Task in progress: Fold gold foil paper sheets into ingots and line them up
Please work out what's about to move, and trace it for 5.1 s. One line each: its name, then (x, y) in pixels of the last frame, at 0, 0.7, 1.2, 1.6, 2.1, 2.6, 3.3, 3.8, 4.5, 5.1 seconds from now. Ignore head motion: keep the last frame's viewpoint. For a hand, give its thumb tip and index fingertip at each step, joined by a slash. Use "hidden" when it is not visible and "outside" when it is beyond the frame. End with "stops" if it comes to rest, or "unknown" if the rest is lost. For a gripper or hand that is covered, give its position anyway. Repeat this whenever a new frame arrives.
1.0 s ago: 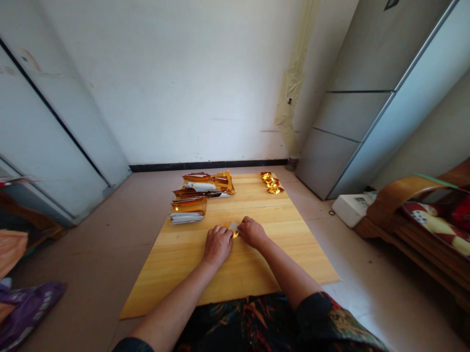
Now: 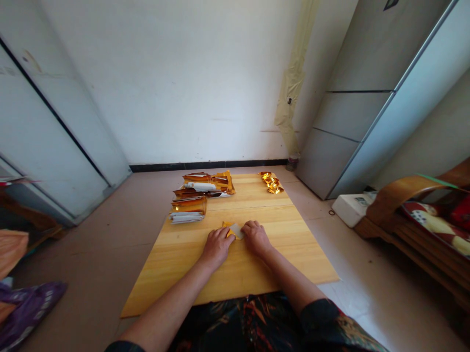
right hand: (246, 233)/(242, 233) (242, 243)/(238, 233) (239, 239)/(236, 231) (240, 239)/(239, 235) (238, 234)/(232, 233) (236, 235)/(234, 236) (235, 231)/(238, 232) (237, 233)/(235, 235) (236, 231)/(238, 233) (235, 231)/(238, 231)

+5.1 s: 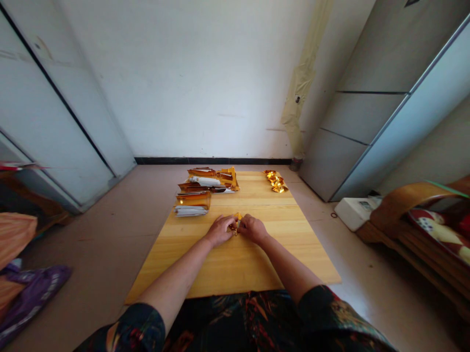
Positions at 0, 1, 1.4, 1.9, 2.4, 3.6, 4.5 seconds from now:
right hand: (238, 227)/(241, 228) (247, 227)/(244, 227) (245, 228)/(244, 225) (246, 231)/(242, 233) (248, 233)/(247, 234) (246, 233)/(248, 235) (244, 233)/(245, 234)

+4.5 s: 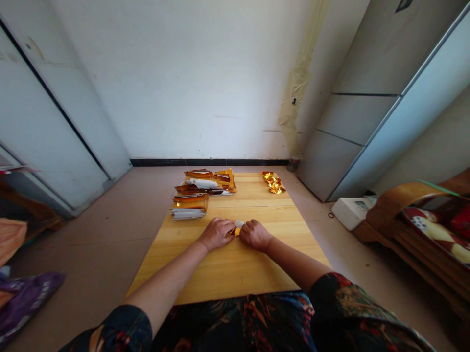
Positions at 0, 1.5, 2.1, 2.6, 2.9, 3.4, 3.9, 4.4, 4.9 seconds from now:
left hand: (232, 235)/(235, 232) (227, 226)/(233, 227) (229, 221)/(234, 220) (231, 219)/(233, 219) (232, 219)/(234, 219) (233, 218)/(235, 220) (234, 220)/(235, 222) (233, 222)/(236, 221) (233, 225)/(237, 226)
right hand: (241, 235)/(243, 236) (246, 227)/(245, 228) (248, 223)/(247, 224) (248, 222)/(249, 223) (249, 222)/(249, 223) (250, 223)/(249, 224) (249, 223)/(248, 224) (250, 224)/(249, 224) (248, 223)/(245, 223)

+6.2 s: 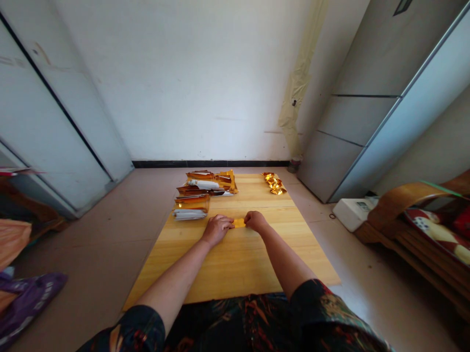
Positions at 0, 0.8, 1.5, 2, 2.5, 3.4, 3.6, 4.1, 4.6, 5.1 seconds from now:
left hand: (227, 225)/(233, 228) (222, 229)/(230, 231) (222, 229)/(230, 231) (222, 229)/(229, 232) (222, 231)/(230, 232) (235, 226)/(238, 221) (235, 226)/(238, 221) (237, 224)/(239, 221) (236, 217)/(235, 214) (240, 219)/(234, 210)
right hand: (248, 225)/(244, 223) (232, 227)/(244, 217) (234, 227)/(244, 218) (246, 227)/(246, 222) (254, 226)/(250, 224) (247, 226)/(242, 224) (246, 226)/(242, 223) (246, 223)/(242, 220) (244, 223)/(240, 225) (241, 221)/(243, 224)

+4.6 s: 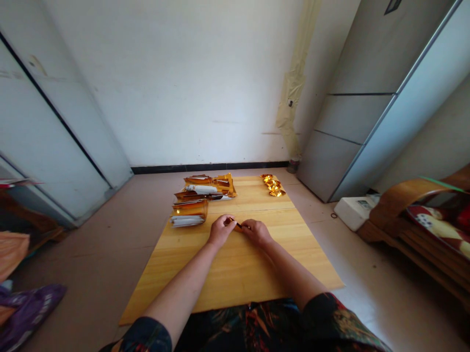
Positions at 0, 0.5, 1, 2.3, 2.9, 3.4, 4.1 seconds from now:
left hand: (235, 221)/(234, 218) (239, 223)/(233, 214) (237, 222)/(235, 229) (238, 227)/(236, 235) (237, 228)/(237, 236) (239, 230)/(238, 238) (238, 225)/(237, 231)

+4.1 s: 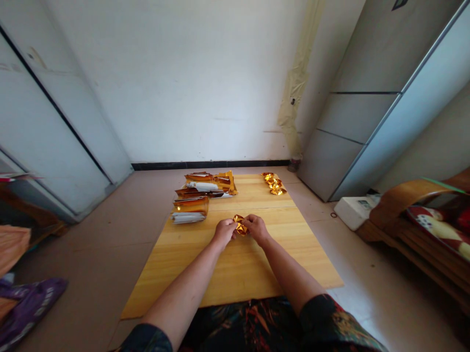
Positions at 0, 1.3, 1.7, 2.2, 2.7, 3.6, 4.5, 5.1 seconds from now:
gold foil paper piece: (239, 225) (243, 229) (241, 228) (239, 220) (237, 220) (255, 220) (282, 200) (281, 197)
right hand: (242, 220)/(243, 225) (246, 223)/(244, 225) (244, 224)/(244, 224) (247, 227)/(248, 231) (248, 224)/(247, 228) (266, 217)/(265, 219) (291, 200)/(289, 201) (289, 195)/(287, 197)

